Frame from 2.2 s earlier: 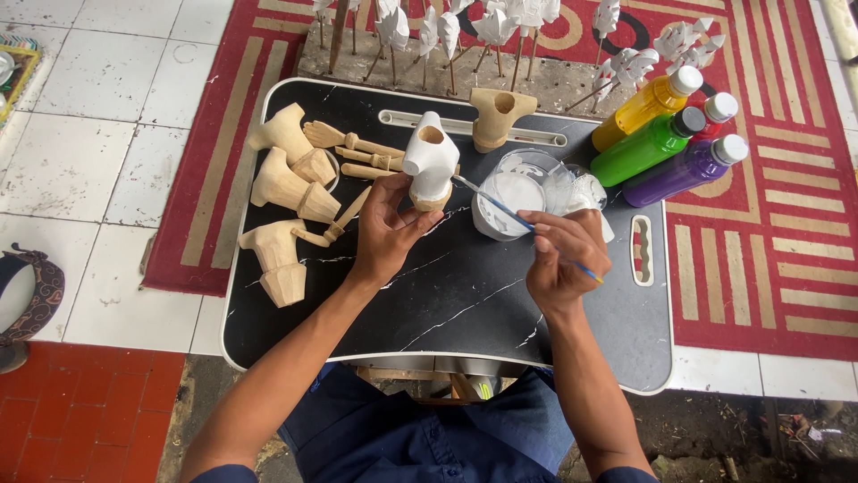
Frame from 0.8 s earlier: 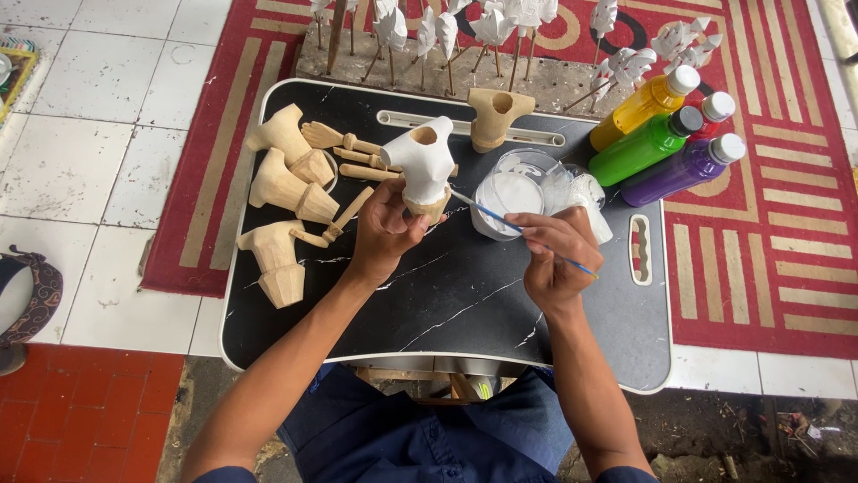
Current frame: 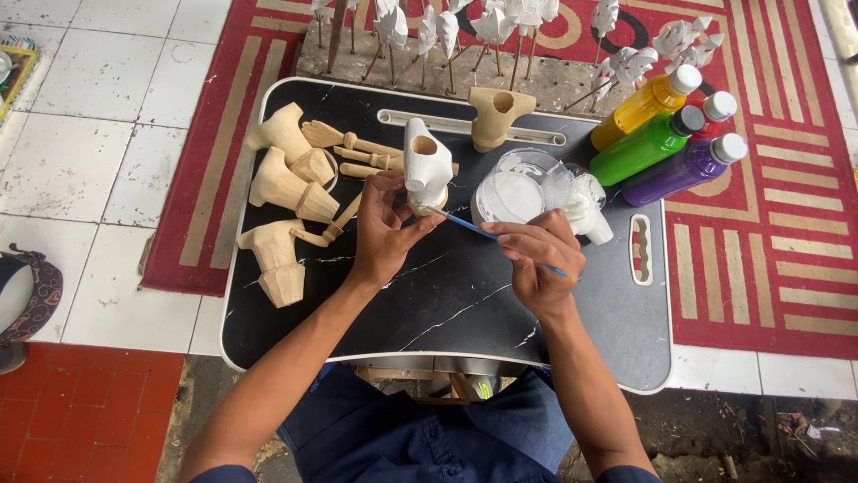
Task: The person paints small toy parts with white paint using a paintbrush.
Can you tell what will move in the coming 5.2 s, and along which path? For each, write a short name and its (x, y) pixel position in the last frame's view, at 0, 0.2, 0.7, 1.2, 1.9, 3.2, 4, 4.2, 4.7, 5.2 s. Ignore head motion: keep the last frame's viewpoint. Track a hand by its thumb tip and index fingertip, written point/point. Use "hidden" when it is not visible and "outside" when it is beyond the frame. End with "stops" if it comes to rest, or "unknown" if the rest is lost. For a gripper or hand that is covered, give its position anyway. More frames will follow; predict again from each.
white-painted wooden puppet torso: (426, 165) (425, 165) (425, 167) (431, 174) (438, 172) (447, 172) stops
thin blue paintbrush: (503, 241) (510, 238) (518, 236) (586, 210) (557, 197) (582, 203) (574, 221) (574, 228) (549, 238) (538, 238)
left hand: (447, 217)/(408, 189) (446, 215)/(407, 188) (447, 219)/(407, 190) (451, 227)/(420, 195) (449, 228)/(431, 192) (461, 223)/(440, 187) (456, 220)/(432, 190) (458, 220)/(434, 188) stops
right hand: (506, 252)/(496, 242) (517, 243)/(506, 234) (524, 244)/(515, 233) (594, 213)/(585, 206) (552, 188)/(553, 193) (585, 207)/(591, 207) (574, 221)/(580, 221) (571, 228)/(580, 229) (547, 240)/(555, 242) (539, 238)/(547, 238)

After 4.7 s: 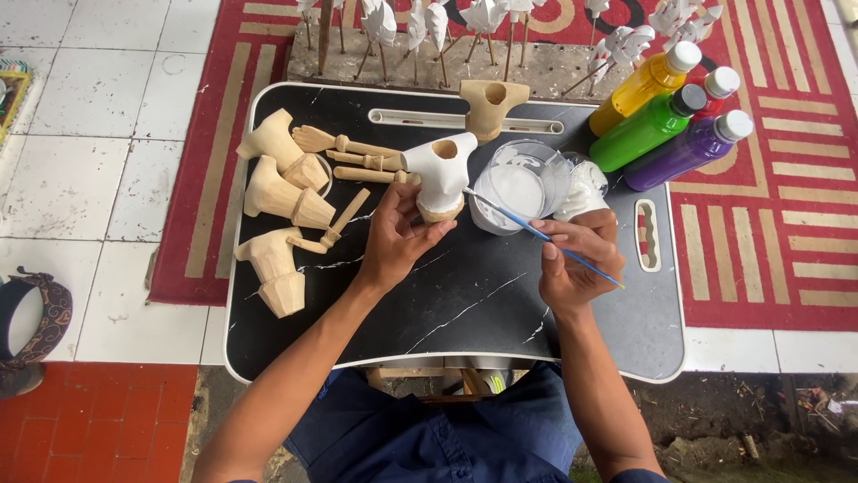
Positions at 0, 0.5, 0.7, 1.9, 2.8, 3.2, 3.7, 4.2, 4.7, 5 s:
thin blue paintbrush: (544, 237) (534, 238) (534, 238) (530, 237) (538, 233) (539, 237) (526, 237) stops
right hand: (542, 240)/(551, 241) (534, 239)/(543, 238) (535, 241)/(542, 238) (530, 237)/(538, 235) (538, 236)/(548, 234) (539, 240)/(546, 239) (530, 238)/(535, 235) (535, 234)/(542, 232) (534, 242)/(542, 240) (529, 241)/(537, 240)

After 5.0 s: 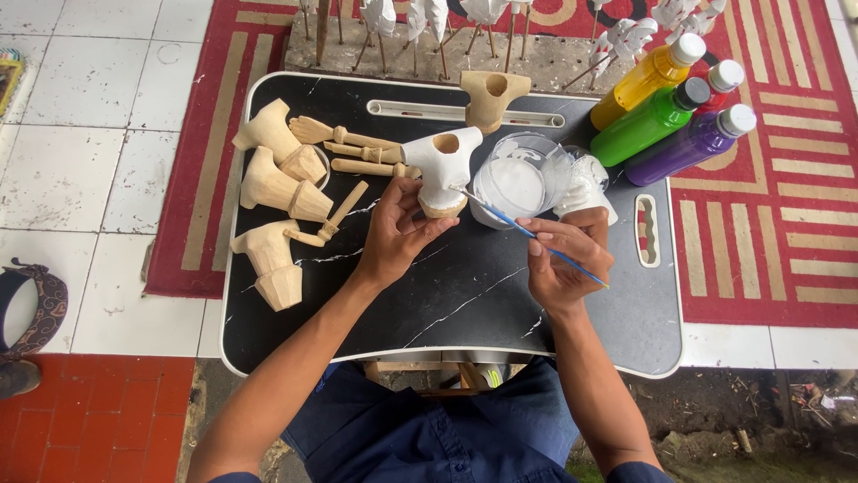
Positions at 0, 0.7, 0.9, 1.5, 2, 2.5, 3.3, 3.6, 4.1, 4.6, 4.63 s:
white-painted wooden puppet torso: (442, 168) (440, 167) (440, 166) (442, 166) (437, 166) (435, 167) (429, 163) stops
thin blue paintbrush: (530, 235) (531, 233) (542, 229) (538, 233) (529, 243) (519, 250) (511, 247) (507, 246) stops
left hand: (450, 221)/(432, 192) (450, 221)/(430, 193) (450, 220)/(430, 193) (451, 221)/(431, 191) (453, 222)/(427, 191) (453, 220)/(424, 191) (450, 219)/(416, 187) stops
right hand: (531, 237)/(540, 236) (533, 232)/(543, 232) (544, 229)/(552, 229) (538, 232)/(547, 231) (521, 246)/(536, 245) (517, 255)/(527, 253) (505, 251)/(512, 248) stops

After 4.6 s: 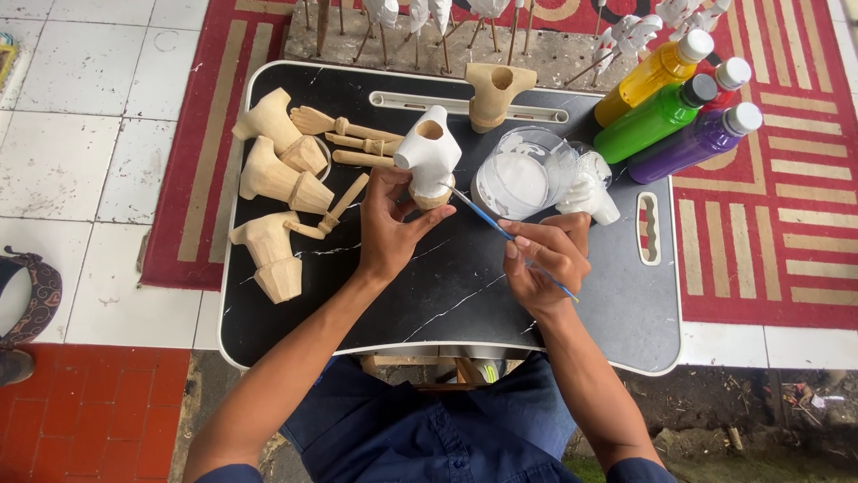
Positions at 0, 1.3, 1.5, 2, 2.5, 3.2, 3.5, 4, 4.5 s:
thin blue paintbrush: (509, 239) (518, 238) (515, 238) (548, 219) (552, 220) (543, 220) (531, 228) (536, 225) (545, 216)
right hand: (506, 243)/(513, 242) (516, 238)/(524, 238) (512, 238)/(521, 237) (553, 222)/(561, 222) (555, 222)/(562, 224) (542, 221)/(548, 222) (534, 231)/(542, 231) (537, 224)/(544, 225) (549, 216)/(556, 219)

